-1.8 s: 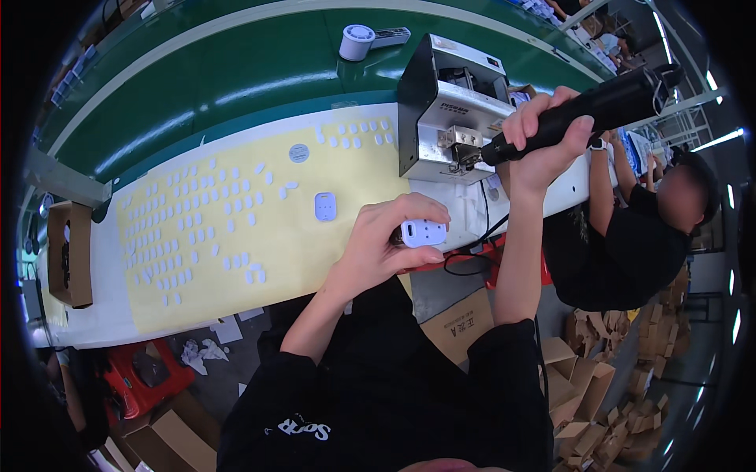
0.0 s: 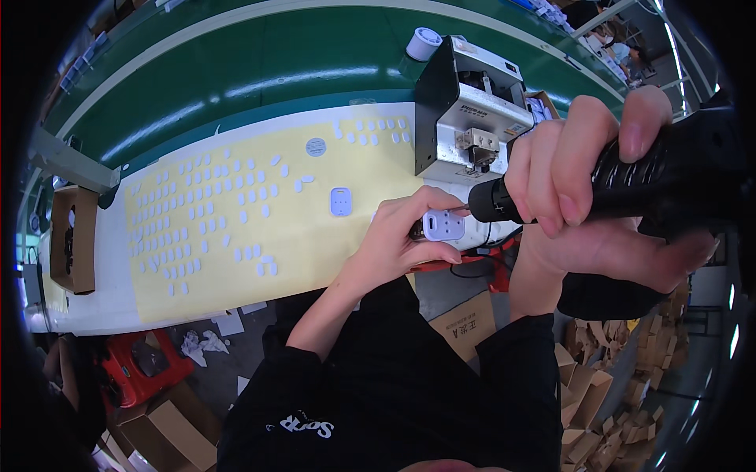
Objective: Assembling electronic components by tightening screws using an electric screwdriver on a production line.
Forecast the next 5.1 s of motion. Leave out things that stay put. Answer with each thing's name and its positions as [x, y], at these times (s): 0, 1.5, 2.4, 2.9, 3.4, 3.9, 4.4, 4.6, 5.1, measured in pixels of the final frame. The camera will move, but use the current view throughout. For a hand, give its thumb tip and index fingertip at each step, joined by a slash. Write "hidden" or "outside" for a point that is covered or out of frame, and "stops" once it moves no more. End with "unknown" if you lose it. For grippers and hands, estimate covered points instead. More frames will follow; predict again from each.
black electric screwdriver: [626, 179] [608, 199] [609, 139] [565, 105] [597, 146] [623, 257] [614, 263] [610, 264] [614, 295]
lavender handheld fan: [441, 227] [441, 230] [443, 265] [461, 238] [448, 239] [450, 243] [451, 247] [453, 247] [447, 274]
left hand: [463, 263]/[454, 211] [462, 286]/[454, 215] [433, 330]/[453, 261] [468, 289]/[469, 240] [466, 287]/[467, 234] unknown
right hand: [690, 332]/[631, 138] [701, 284]/[648, 156] [651, 158]/[599, 112] [581, 103]/[545, 92] [642, 165]/[578, 125] [647, 404]/[654, 258] [641, 427]/[643, 251] [644, 422]/[645, 250] [619, 423]/[637, 307]

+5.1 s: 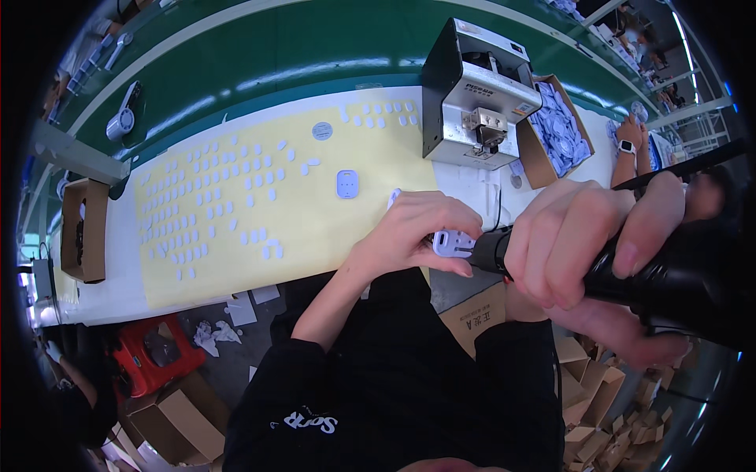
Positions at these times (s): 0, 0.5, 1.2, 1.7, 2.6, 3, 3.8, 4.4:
black electric screwdriver: [632, 265] [609, 209] [530, 121] [542, 134] [534, 117] [540, 121] [414, 144] [381, 186]
lavender handheld fan: [449, 243] [321, 322] [285, 42] [324, 27] stops
lavender handheld fan: [123, 114] [123, 114] [123, 114] [123, 114] [123, 114] [123, 114] [123, 114] [220, 60]
lavender plastic end cap: [347, 183] [347, 183] [347, 183] [347, 183] [347, 183] [347, 183] [396, 165] hidden
left hand: [472, 278]/[474, 229] [381, 311]/[396, 219] [317, 20]/outside [343, 206]/[358, 177] [364, 154]/[365, 150] [370, 159]/[367, 159] [356, 169]/[352, 162] [233, 55]/[212, 50]
right hand: [636, 418]/[658, 276] [619, 245]/[590, 182] [497, 148]/[499, 136] [510, 152]/[509, 137] [511, 125]/[507, 120] [506, 118]/[510, 119] [421, 176]/[433, 146] [413, 199]/[410, 165]

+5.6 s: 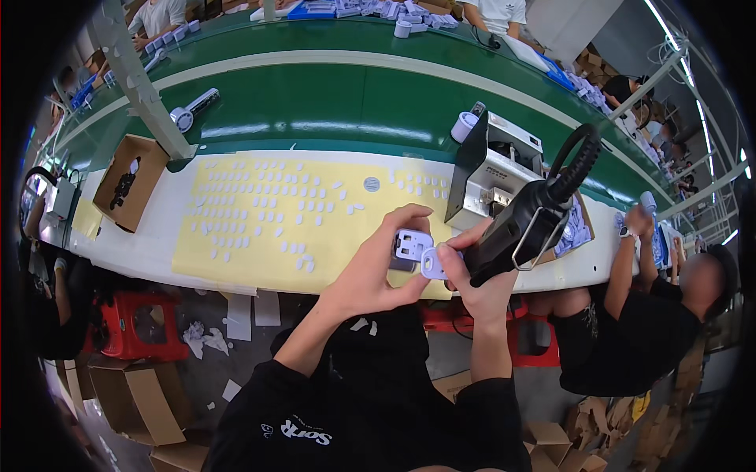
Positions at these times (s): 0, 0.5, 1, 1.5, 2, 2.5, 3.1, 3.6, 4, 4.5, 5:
black electric screwdriver: [520, 230] [458, 208] [453, 210] [589, 172] [570, 159] [595, 188] [543, 134] [551, 164] [575, 169] [569, 182] [565, 165]
lavender handheld fan: [409, 249] [405, 247] [421, 248] [442, 235] [442, 232] [442, 222] [437, 223] [441, 224] [439, 234] stops
lavender plastic end cap: [435, 263] [410, 234] [432, 220] [456, 207] [454, 202] [448, 196] [428, 192] [437, 191] stops
left hand: [427, 274]/[424, 216] [425, 279]/[427, 212] [443, 284]/[436, 217] [454, 266]/[451, 237] [456, 266]/[453, 236] [457, 256]/[452, 226] [459, 263]/[454, 228] [459, 269]/[457, 227] [454, 272]/[455, 235] stops
right hand: [441, 251]/[456, 245] [420, 252]/[430, 237] [430, 251]/[443, 231] [596, 168]/[570, 160] [574, 150]/[550, 156] [687, 230]/[614, 171] [648, 191]/[546, 123] [643, 237]/[559, 153] [578, 167]/[557, 160] [569, 181]/[549, 175] [565, 159]/[545, 162]

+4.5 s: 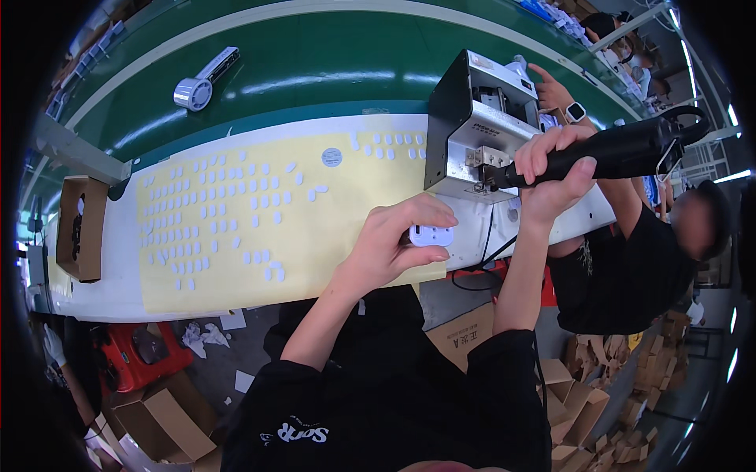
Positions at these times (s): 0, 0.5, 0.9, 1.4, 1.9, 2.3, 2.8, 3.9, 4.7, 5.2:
black electric screwdriver: [591, 156] [585, 132] [583, 134] [601, 155] hidden hidden hidden [590, 217] [559, 193] [607, 213]
lavender handheld fan: [428, 236] [427, 236] [428, 235] [427, 235] [426, 231] [423, 232] [422, 240] [420, 329] [307, 35] [307, 35]
lavender handheld fan: [204, 81] [204, 81] [204, 81] [204, 81] [204, 81] [204, 81] [204, 81] [204, 81] [204, 81] [362, 57]
lavender plastic end cap: [431, 236] [431, 237] [429, 237] [431, 234] [430, 227] [429, 229] [428, 236] [348, 315] hidden hidden
left hand: [451, 265]/[445, 223] [452, 267]/[445, 225] [449, 267]/[443, 226] [451, 260]/[443, 221] [449, 254]/[440, 217] [447, 256]/[436, 218] [449, 264]/[438, 223] [369, 355]/[358, 287] [340, 36]/[324, 21] [364, 67]/[349, 35]
right hand: [594, 159]/[561, 140] [589, 128]/[556, 122] [593, 129]/[558, 123] [617, 160]/[571, 144] unknown

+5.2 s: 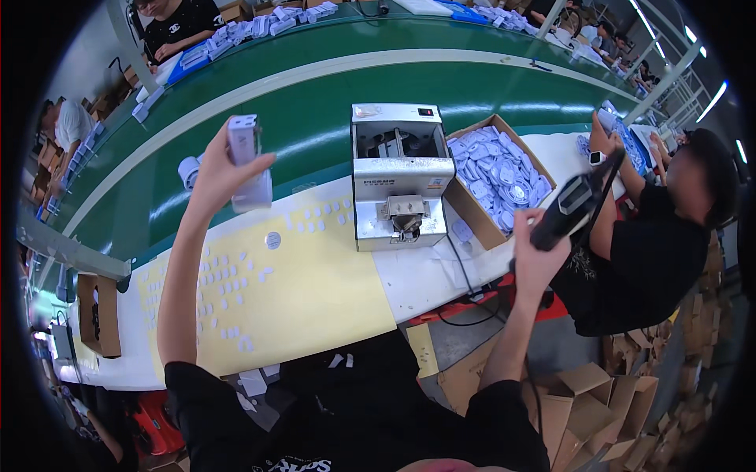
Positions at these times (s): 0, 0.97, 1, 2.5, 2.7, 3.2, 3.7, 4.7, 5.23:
black electric screwdriver: [565, 215] [440, 380] [428, 378] [471, 150] [482, 157] [474, 174] [368, 242] [347, 246] [457, 161]
lavender handheld fan: [247, 163] [314, 306] [315, 307] [316, 311] [314, 308] [309, 302] [295, 310] stops
lavender plastic end cap: hidden [387, 291] [383, 294] [334, 307] [335, 304] [337, 297] [345, 290] [347, 298] [341, 299]
left hand: [272, 159]/[257, 132] [358, 321]/[350, 277] [360, 320]/[348, 275] [344, 332]/[348, 288] unknown
right hand: [518, 214]/[528, 219] [412, 293]/[428, 307] [405, 300]/[420, 311] [458, 178]/[434, 155] [464, 182]/[435, 160] [489, 205]/[443, 184] [547, 420]/[332, 240] [580, 461]/[323, 250] [464, 179]/[439, 160]

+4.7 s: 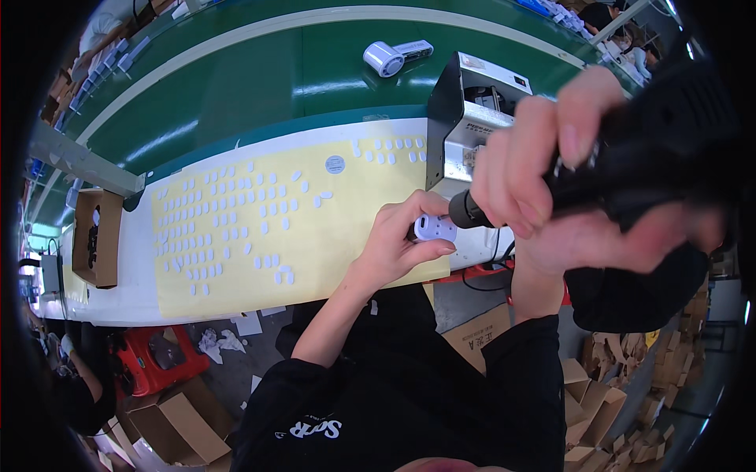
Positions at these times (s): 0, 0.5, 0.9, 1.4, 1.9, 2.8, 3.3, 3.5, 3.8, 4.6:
black electric screwdriver: [614, 159] [577, 130] [580, 156] [621, 170] [630, 160] [656, 216] [506, 190] [476, 181] [465, 179] [487, 194]
lavender handheld fan: [432, 229] [429, 228] [429, 227] [427, 228] [422, 230] [427, 229] [357, 282] [300, 175] [283, 69] [257, 50]
lavender plastic end cap: [436, 229] [433, 229] [433, 228] [431, 227] [424, 230] [427, 229] [345, 299] [312, 162] hidden hidden
left hand: [456, 252]/[439, 217] [455, 251]/[445, 217] [456, 250]/[444, 216] [455, 255]/[440, 216] [451, 257]/[437, 221] [451, 247]/[435, 214] [361, 324]/[364, 270] [345, 166]/[332, 138] [337, 74]/[342, 57] [407, 158]/[409, 167]
right hand: [713, 283]/[612, 156] [593, 145]/[550, 123] [614, 172]/[556, 147] [654, 245]/[570, 175] [627, 239]/[550, 158] [685, 300]/[640, 219] [468, 238]/[450, 208] [435, 219]/[431, 210] [416, 217]/[424, 203] [443, 222]/[449, 199]

